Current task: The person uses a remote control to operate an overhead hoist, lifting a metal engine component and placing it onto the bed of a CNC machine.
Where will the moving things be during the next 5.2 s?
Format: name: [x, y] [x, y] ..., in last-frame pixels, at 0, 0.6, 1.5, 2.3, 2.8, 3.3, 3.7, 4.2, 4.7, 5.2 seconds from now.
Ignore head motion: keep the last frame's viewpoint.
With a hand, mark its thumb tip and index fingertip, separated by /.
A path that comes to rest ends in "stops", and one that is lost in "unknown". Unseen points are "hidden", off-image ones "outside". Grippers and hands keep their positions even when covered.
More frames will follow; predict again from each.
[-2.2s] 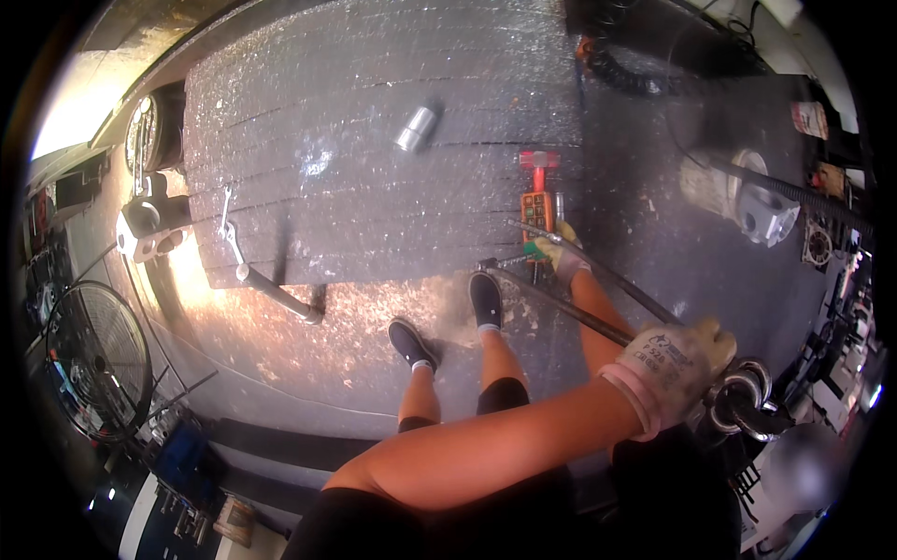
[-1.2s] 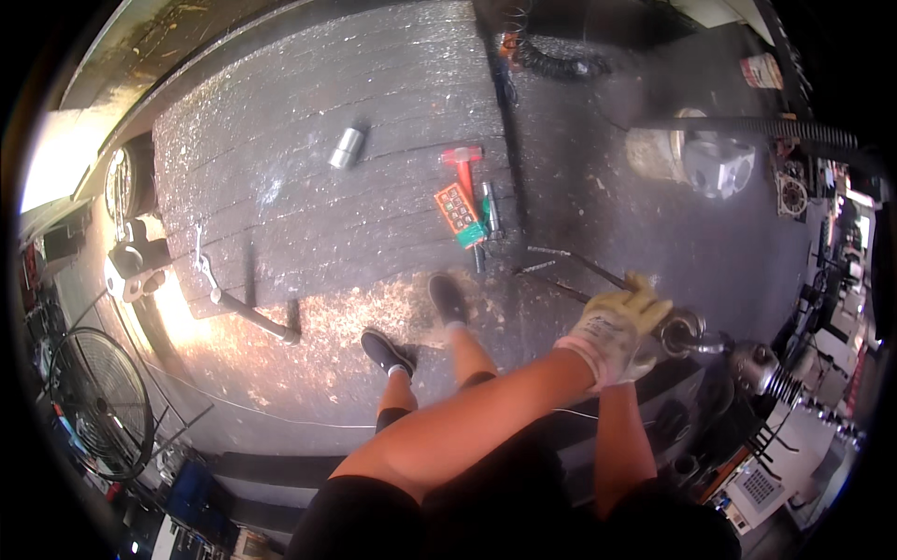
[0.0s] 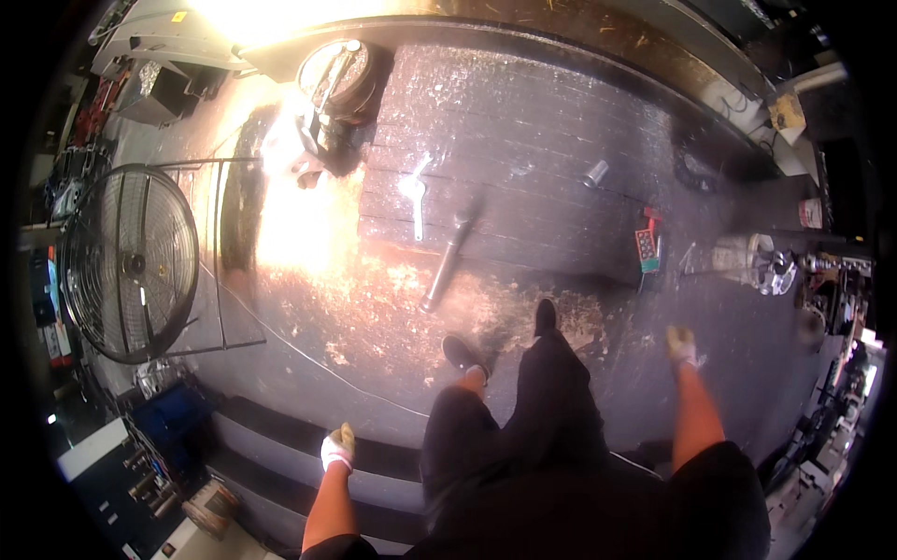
large bored metal engine housing: [294, 144] [294, 144] [301, 143] [302, 192] [286, 179] [501, 111] [537, 192] [557, 196] [543, 190] [568, 206]
slim steel pin with head: [660, 245] [660, 245] [660, 245] [660, 245] [660, 245] [660, 245] [660, 245] [660, 245] [668, 246] [670, 327]
left hand: [349, 425]/[351, 437] [322, 341]/[324, 364] [284, 147]/[274, 139] [281, 234]/[284, 233] [271, 224]/[282, 224] [402, 276]/[400, 292] [453, 322]/[449, 324] [560, 271]/[569, 238] [551, 266]/[548, 256] [564, 249]/[568, 245]
right hand: [670, 330]/[676, 332] [499, 243]/[504, 250] [315, 130]/[332, 138] [264, 203]/[287, 201] [245, 183]/[288, 179] [497, 177]/[505, 162] [560, 271]/[560, 269] [614, 318]/[609, 327] [663, 254]/[668, 254] [678, 327]/[671, 331]

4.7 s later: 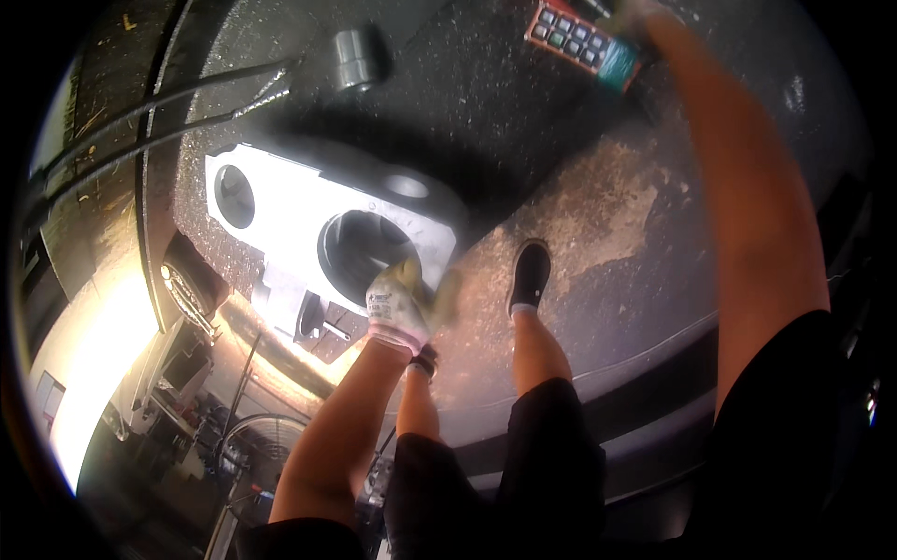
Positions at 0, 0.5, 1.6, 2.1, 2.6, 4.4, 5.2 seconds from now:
large bored metal engine housing: [315, 231] [328, 227] [339, 223] [324, 212] [326, 222] [307, 230] [307, 230]
long steel shaft: [417, 310] [417, 310] [417, 310] [417, 310] hidden [414, 438] [579, 354]
slim steel pin with head: [600, 8] [735, 215] [507, 316] [500, 322] [489, 301] [469, 76] [469, 76]
left hand: [448, 277]/[430, 268] [415, 270]/[412, 260] [431, 258]/[421, 232] [421, 247]/[402, 217] [437, 258]/[420, 240] outside [520, 293]/[523, 291]
right hand: [613, 23]/[622, 11] [757, 157]/[749, 172] [549, 291]/[533, 305] [537, 297]/[516, 316] [513, 268]/[496, 286] [515, 343]/[502, 340] [672, 392]/[663, 386]

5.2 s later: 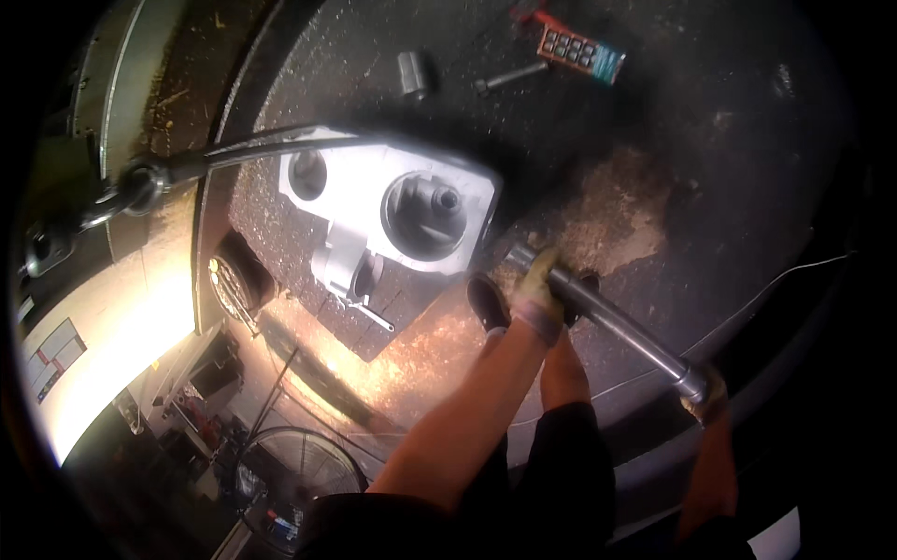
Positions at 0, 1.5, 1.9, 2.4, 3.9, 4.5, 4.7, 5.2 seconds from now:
large bored metal engine housing: [378, 203] [378, 203] [378, 203] [369, 189] [380, 186] [397, 189] stops
long steel shaft: [610, 319] [522, 244] [499, 239] [488, 226] [426, 198] [327, 193] stops
short steel sleeve: [412, 74] [412, 74] [412, 74] [412, 74] [412, 74] [412, 74] [412, 74] [441, 61]
left hand: [550, 251]/[553, 254] [508, 227]/[515, 229] [511, 312]/[509, 301] [466, 245]/[448, 234] [503, 215]/[484, 218] [470, 284]/[461, 268] [430, 343]/[424, 338] [439, 356]/[451, 353]
right hand: [707, 368]/[697, 365] [647, 302]/[646, 295] [628, 266]/[613, 273] [588, 252]/[583, 251] [535, 199]/[525, 194] [544, 132]/[554, 98] [480, 90]/[465, 56] [447, 58]/[442, 38]

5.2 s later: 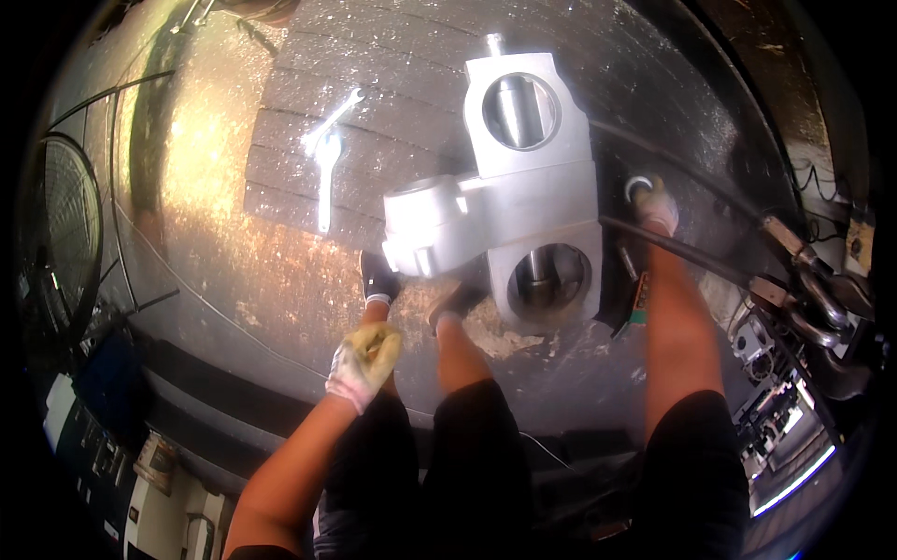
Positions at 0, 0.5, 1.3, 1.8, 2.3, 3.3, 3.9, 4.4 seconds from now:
large bored metal engine housing: [526, 189] [526, 189] [528, 189] [526, 184] [525, 183] [522, 180] [525, 224] [522, 223]
long steel shaft: [521, 123] [521, 123] [521, 123] [521, 123] [521, 123] [521, 123] [530, 161] [521, 160]
short steel sleeve: [641, 192] [612, 353] [455, 4] [492, 28] [492, 38] [493, 57] [503, 53] [496, 48]
left hand: [392, 339]/[390, 335] [547, 377]/[592, 327] outside [500, 17]/[487, 14] [495, 24]/[490, 21] [525, 27]/[516, 38] [531, 21]/[520, 31] [532, 20]/[518, 29]
right hand: [641, 193]/[654, 178] [629, 352]/[619, 347] [507, 199]/[558, 174] [503, 205]/[556, 180] unknown

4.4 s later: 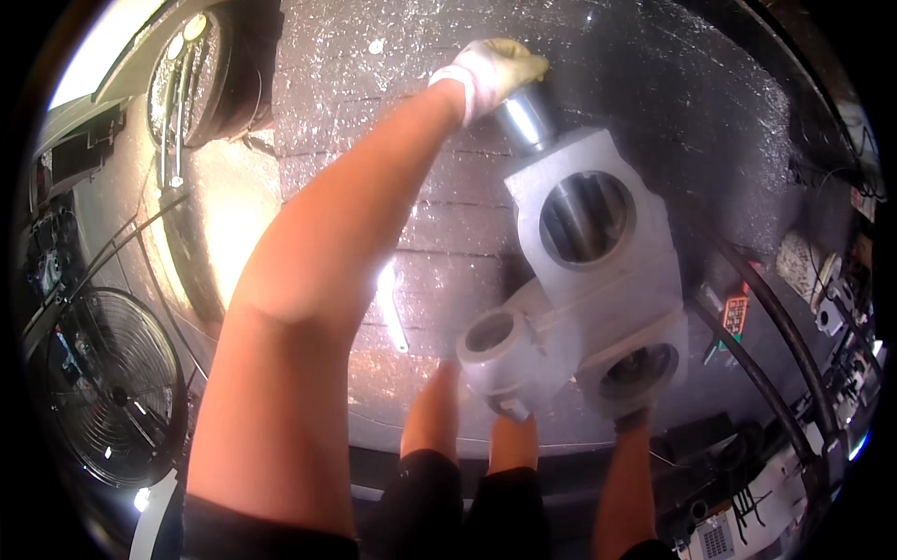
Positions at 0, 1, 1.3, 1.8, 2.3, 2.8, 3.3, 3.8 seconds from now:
large bored metal engine housing: [600, 287] [601, 293] [602, 293] [604, 290] [599, 285] [595, 282] [593, 270] [590, 301]
long steel shaft: [586, 224] [591, 232] [594, 230] [598, 224] [592, 221] [587, 211] [577, 190] [613, 358]
short steel sleeve: [524, 115] [528, 107] [525, 102] [528, 103] [532, 101] [551, 127] [534, 142] [534, 142]
left hand: [554, 62]/[540, 75] [572, 24]/[568, 42] outside [560, 50]/[552, 87] [565, 51]/[552, 80] [587, 84]/[584, 111] [500, 72]/[477, 77] [344, 387]/[353, 411]
right hand: [605, 376]/[619, 351] [610, 373]/[626, 350] [609, 378]/[621, 356] [607, 377]/[623, 352] [607, 375]/[621, 356] [607, 383]/[624, 358] [616, 359]/[631, 335] [694, 374]/[710, 355]

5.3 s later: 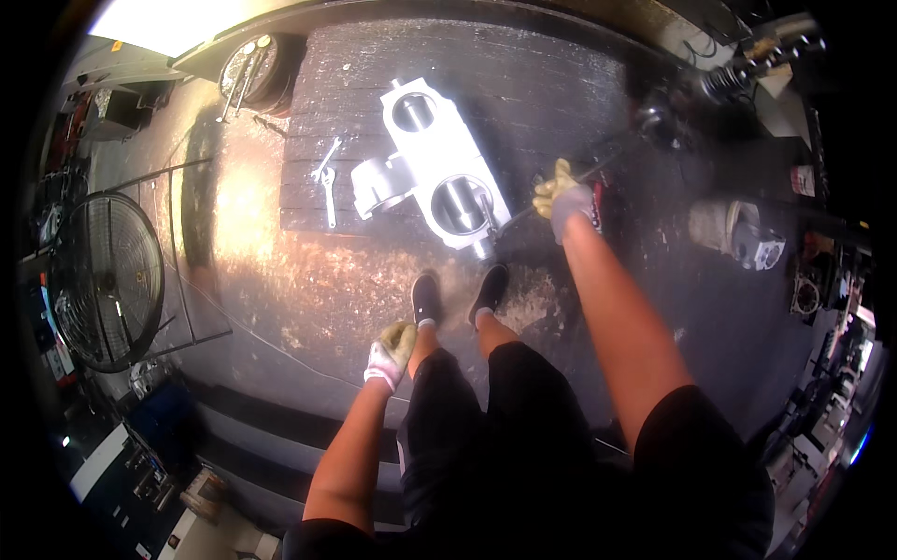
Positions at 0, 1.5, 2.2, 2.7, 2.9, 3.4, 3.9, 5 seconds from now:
orange and green remote control: [601, 219] [601, 219] [590, 214] [605, 223] [597, 214] [584, 228] [573, 239] [531, 192]
two-leg lifting sling on hoist hook: [582, 168] [500, 130] [448, 125] [444, 126] [417, 127] [373, 162] [397, 211] [361, 164]
left hand: [417, 327]/[417, 324] [499, 165]/[484, 159] [465, 151]/[446, 157] [474, 156]/[444, 168] [469, 167]/[437, 178] [473, 197]/[444, 201] [467, 206]/[456, 198] [448, 195]/[436, 187]
right hand: [567, 187]/[564, 185] [538, 214]/[538, 210] [583, 228]/[607, 211] [618, 209]/[601, 206] [610, 198]/[598, 196] [592, 212]/[583, 212] [578, 218]/[568, 221] [529, 173]/[542, 180]

